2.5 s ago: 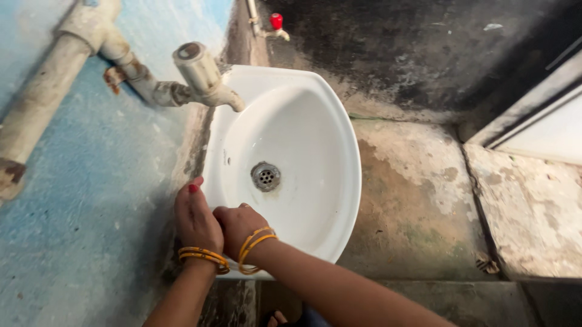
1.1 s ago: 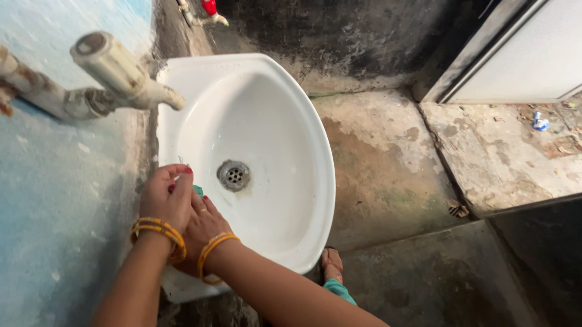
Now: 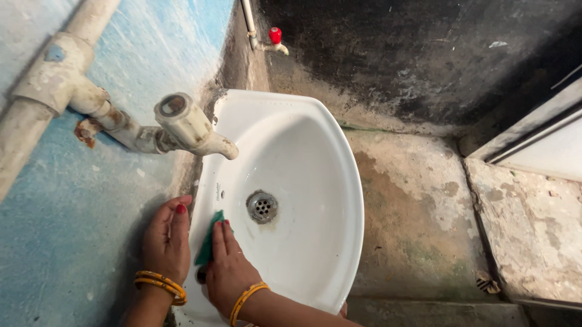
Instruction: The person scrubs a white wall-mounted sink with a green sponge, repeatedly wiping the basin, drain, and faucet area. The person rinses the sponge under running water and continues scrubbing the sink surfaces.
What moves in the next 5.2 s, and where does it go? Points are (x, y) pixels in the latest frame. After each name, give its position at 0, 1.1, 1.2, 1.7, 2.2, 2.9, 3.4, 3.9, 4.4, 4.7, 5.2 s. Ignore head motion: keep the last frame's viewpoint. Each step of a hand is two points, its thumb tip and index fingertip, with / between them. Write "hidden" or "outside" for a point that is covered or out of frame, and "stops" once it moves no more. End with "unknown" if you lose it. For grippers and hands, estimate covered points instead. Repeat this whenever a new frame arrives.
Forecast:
green scrub sponge: (209, 239) (227, 183) (229, 177) (226, 121) (225, 113) (287, 110) (240, 103) (228, 100) (272, 99) (264, 101) (303, 110)
left hand: (182, 207)/(190, 201) (218, 167)/(215, 172) (220, 170)/(219, 172) (237, 161)/(223, 132) (246, 136)/(232, 114) (238, 150)/(238, 116) (239, 152)/(224, 116) (248, 159)/(227, 116) (251, 157)/(236, 115) (284, 151)/(255, 106) (307, 166)/(296, 115)
right hand: (214, 272)/(224, 231) (198, 208)/(212, 168) (199, 222)/(206, 181) (213, 173)/(210, 133) (220, 165)/(210, 129) (268, 139)/(284, 104) (233, 126)/(229, 109) (228, 108)/(234, 90) (269, 100)/(280, 101) (261, 105)/(268, 103) (300, 109)/(309, 118)

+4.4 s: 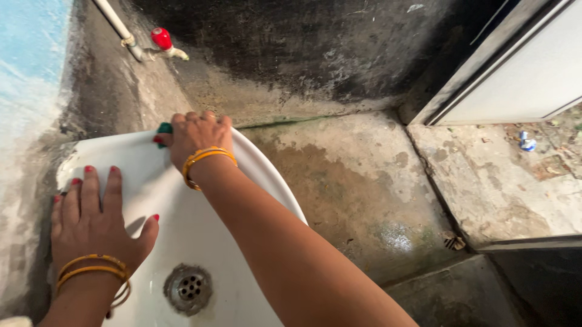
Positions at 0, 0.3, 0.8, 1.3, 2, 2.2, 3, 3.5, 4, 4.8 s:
green scrub sponge: (166, 131) (154, 136) (216, 133) (293, 207) (297, 263) (288, 252) outside outside outside outside
left hand: (157, 218)/(113, 169) (203, 197)/(140, 149) (240, 205)/(205, 144) (262, 256)/(281, 210) (271, 297)/(281, 267) (268, 305)/(282, 275) outside outside outside outside/(221, 326)
right hand: (159, 134)/(179, 129) (150, 143)/(164, 135) (209, 134)/(228, 140) (289, 212)/(297, 220) (291, 269)/(302, 260) (281, 263)/(293, 257) outside outside outside outside

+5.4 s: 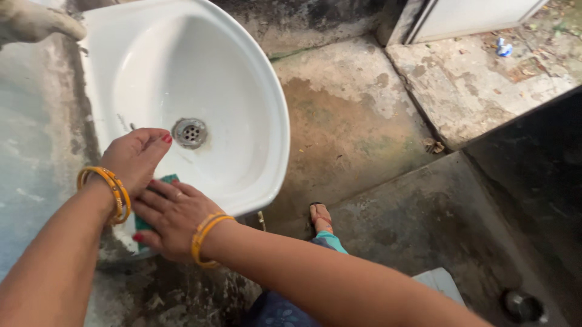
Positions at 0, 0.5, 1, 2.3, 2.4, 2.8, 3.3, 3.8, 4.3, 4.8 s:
green scrub sponge: (153, 207) (209, 192) (189, 172) (143, 129) (141, 122) (134, 74) (139, 58) (138, 69) (214, 171) (201, 155)
left hand: (169, 140)/(169, 138) (162, 153)/(159, 153) (141, 129)/(141, 121) (102, 74)/(103, 67) (99, 70)/(101, 64) (105, 67)/(102, 63) (140, 77)/(105, 57) (139, 78)/(108, 60) (160, 113)/(140, 87) (155, 109)/(157, 105)
right hand: (139, 236)/(133, 199) (200, 193)/(225, 198) (181, 179)/(202, 188) (128, 141)/(151, 127) (127, 132)/(153, 118) (119, 85)/(149, 65) (124, 70)/(152, 45) (129, 81)/(152, 64) (226, 187)/(212, 182) (217, 170)/(197, 160)

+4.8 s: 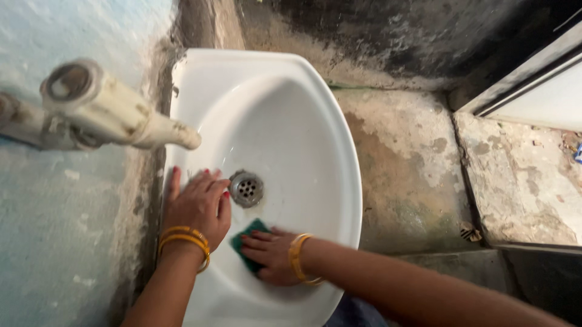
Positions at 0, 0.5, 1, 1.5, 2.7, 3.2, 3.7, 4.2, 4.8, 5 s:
green scrub sponge: (250, 243) (271, 232) (272, 234) (260, 232) (276, 266) (289, 287) (299, 265) (285, 227) (297, 231) (292, 151)
left hand: (224, 196)/(227, 187) (237, 200)/(236, 197) (241, 197)/(239, 200) (241, 198)/(238, 202) (242, 198)/(238, 202) (243, 204)/(240, 206) (280, 271)/(268, 238) (273, 257)/(260, 229) (288, 251)/(247, 215) (289, 257)/(250, 212)
right hand: (262, 273)/(244, 244) (276, 262)/(265, 230) (273, 255)/(265, 229) (263, 248)/(253, 224) (278, 300)/(273, 281) (282, 321)/(279, 286) (297, 290)/(295, 276) (301, 262)/(275, 234) (321, 242)/(295, 235) (312, 182)/(291, 163)

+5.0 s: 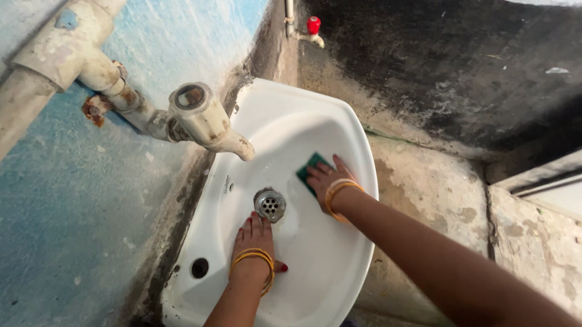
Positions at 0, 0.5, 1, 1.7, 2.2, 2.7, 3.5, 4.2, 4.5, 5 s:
green scrub sponge: (314, 173) (311, 151) (262, 176) (345, 176) (352, 138) (245, 132) (264, 96) (341, 111) (250, 120) (251, 118)
left hand: (285, 269)/(262, 217) (284, 269)/(262, 215) (285, 271)/(262, 215) (349, 245)/(338, 216) (272, 185)/(272, 155) (242, 198)/(239, 162) (249, 195)/(245, 164) (250, 194)/(245, 163) (257, 191)/(243, 160) (260, 191)/(238, 154)
right hand: (325, 206)/(310, 184) (296, 188)/(307, 151) (272, 210)/(261, 178) (353, 197)/(346, 183) (346, 172)/(350, 139) (246, 164)/(239, 129) (251, 131)/(262, 97) (302, 135)/(334, 102) (245, 161)/(244, 118) (242, 168)/(236, 132)

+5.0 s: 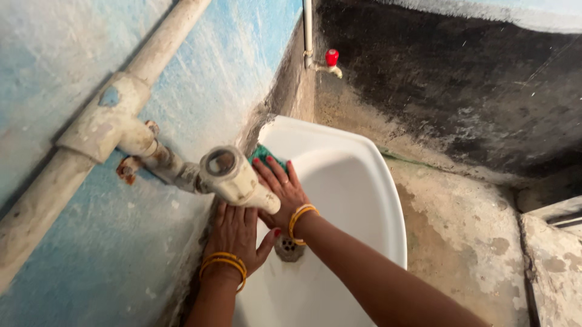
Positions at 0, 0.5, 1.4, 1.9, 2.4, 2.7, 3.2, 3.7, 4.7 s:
green scrub sponge: (265, 159) (238, 255) (254, 171) (262, 168) (269, 165) (261, 168) (274, 185) (278, 186) (286, 207)
left hand: (276, 234)/(254, 197) (239, 271)/(225, 227) (227, 120)/(241, 105) (258, 117)/(266, 108) (268, 146)/(275, 131) (267, 142)/(265, 126) (282, 156)/(282, 143) (278, 156)/(284, 149) (280, 162)/(281, 151)
right hand: (257, 208)/(251, 174) (233, 324)/(218, 285) (287, 176)/(274, 160) (234, 172)/(263, 153) (244, 197)/(245, 173) (243, 170)/(259, 158) (250, 208)/(280, 193) (266, 205)/(279, 210) (274, 219)/(286, 218)

